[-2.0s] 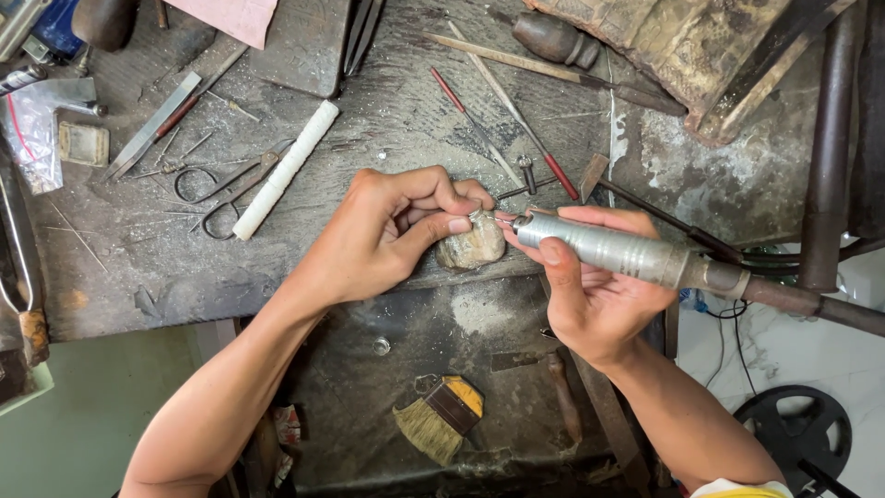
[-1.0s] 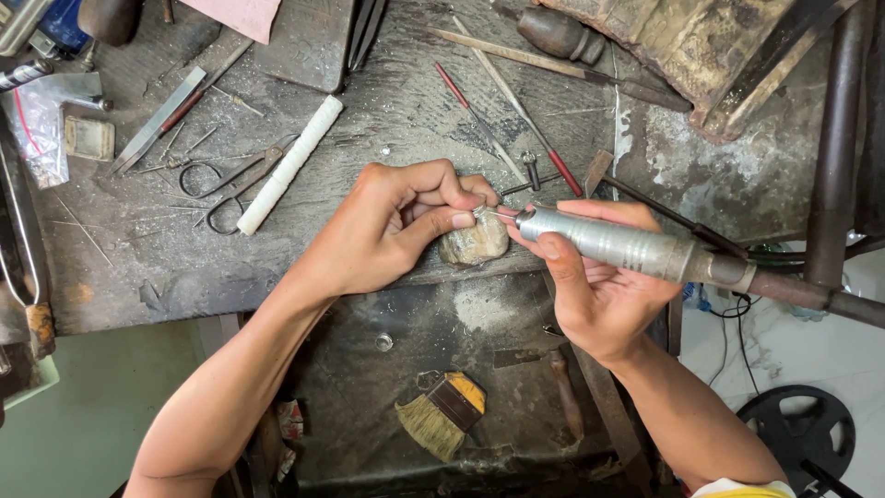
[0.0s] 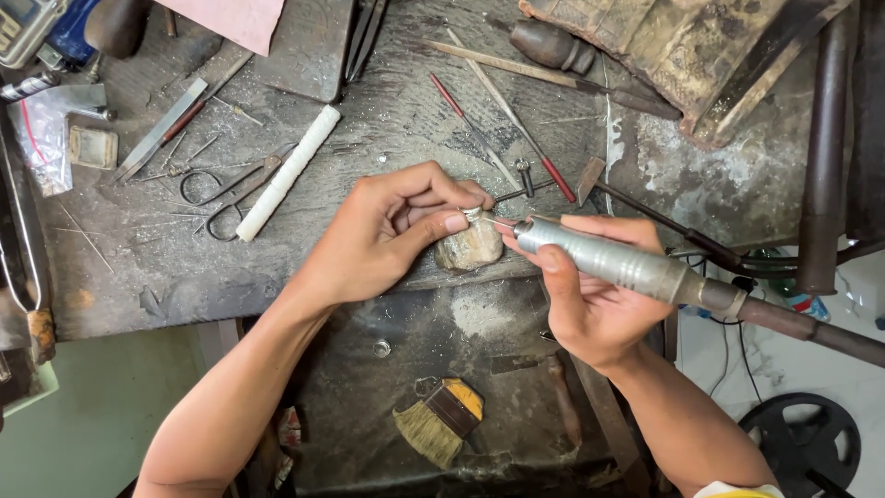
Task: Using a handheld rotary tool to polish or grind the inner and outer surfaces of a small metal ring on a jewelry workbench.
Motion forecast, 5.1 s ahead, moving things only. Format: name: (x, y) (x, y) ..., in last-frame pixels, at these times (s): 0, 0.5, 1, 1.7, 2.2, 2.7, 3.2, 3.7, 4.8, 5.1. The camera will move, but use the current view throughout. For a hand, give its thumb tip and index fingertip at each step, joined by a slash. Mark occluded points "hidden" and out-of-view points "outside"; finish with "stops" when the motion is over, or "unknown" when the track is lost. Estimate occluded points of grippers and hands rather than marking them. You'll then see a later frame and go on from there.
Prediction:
silver rotary tool handpiece: (622, 264) (613, 264) (612, 262) (619, 267) (626, 274) (643, 269) (644, 271) (646, 272) (617, 288) (644, 269)
small silver ring: (472, 213) (474, 216) (473, 218) (472, 216) (470, 215) (467, 210) (427, 202) (391, 191) stops
white wax stick: (288, 173) (288, 173) (288, 173) (288, 173) (288, 173) (288, 173) (288, 173) (309, 133) (440, 264) (307, 157)
left hand: (466, 221)/(472, 213) (466, 222)/(451, 228) (463, 220)/(457, 227) (462, 216)/(457, 225) (461, 214)/(461, 219) (460, 214)/(470, 204) (422, 209)/(427, 191) (347, 176)/(351, 149) (452, 258)/(460, 237) (312, 163)/(305, 143)
right hand: (537, 250)/(570, 224) (534, 249)/(569, 218) (527, 244)/(553, 216) (536, 249)/(570, 222) (545, 256)/(576, 228) (564, 247)/(593, 221) (565, 250)/(593, 221) (566, 253)/(589, 224) (542, 280)/(565, 242) (571, 256)/(610, 222)

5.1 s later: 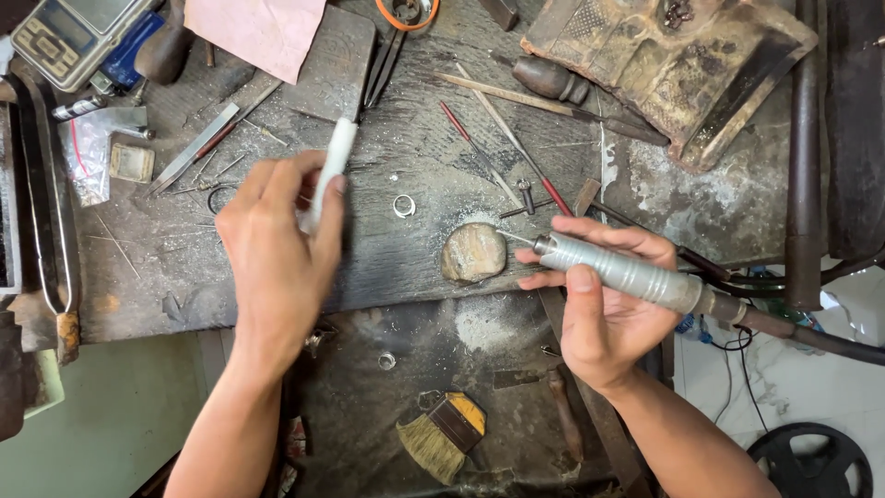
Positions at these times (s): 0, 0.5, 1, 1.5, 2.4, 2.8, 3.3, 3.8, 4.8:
silver rotary tool handpiece: (636, 278) (653, 261) (623, 260) (618, 270) (609, 269) stops
small silver ring: (404, 206) (409, 215) (473, 230) (479, 227) stops
white wax stick: (329, 174) (309, 186) stops
left hand: (333, 179)/(328, 162) (418, 221)/(427, 202) (469, 234)/(475, 225) (471, 234)/(478, 225) (471, 232)/(469, 239) stops
right hand: (569, 266)/(605, 236) (618, 251)/(639, 231) (567, 255)/(585, 232) (562, 261)/(583, 238) (535, 255)/(561, 230) (532, 252)/(553, 229) (527, 253)/(549, 228) (533, 258)/(554, 229) (525, 254)/(546, 224)

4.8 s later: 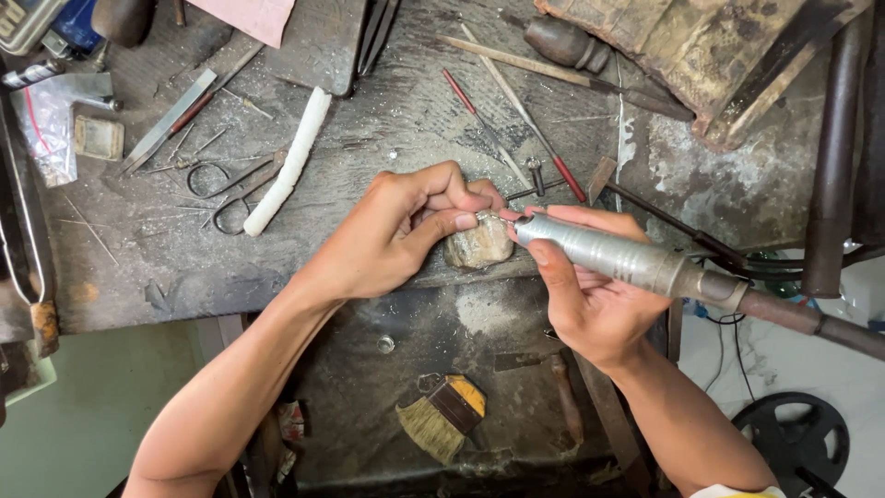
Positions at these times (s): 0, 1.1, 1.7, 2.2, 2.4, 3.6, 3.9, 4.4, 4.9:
silver rotary tool handpiece: (624, 260) (634, 271) (635, 265) (641, 266) (642, 266) (638, 262) (635, 261) stops
small silver ring: (484, 216) (484, 219) (480, 211) (475, 203) (470, 195) (457, 187) (457, 191) (463, 198) (465, 209)
left hand: (474, 215)/(466, 223) (472, 217)/(465, 228) (472, 217)/(483, 204) (471, 213)/(487, 189) (467, 209)/(478, 184) (448, 174)/(464, 170) (449, 182)/(474, 173) (468, 212)/(481, 186) (468, 215)/(471, 160)
right hand: (533, 242)/(557, 209) (538, 250)/(569, 223) (552, 250)/(577, 218) (558, 253)/(579, 221) (562, 249)/(583, 221) (554, 248)/(578, 220) stops

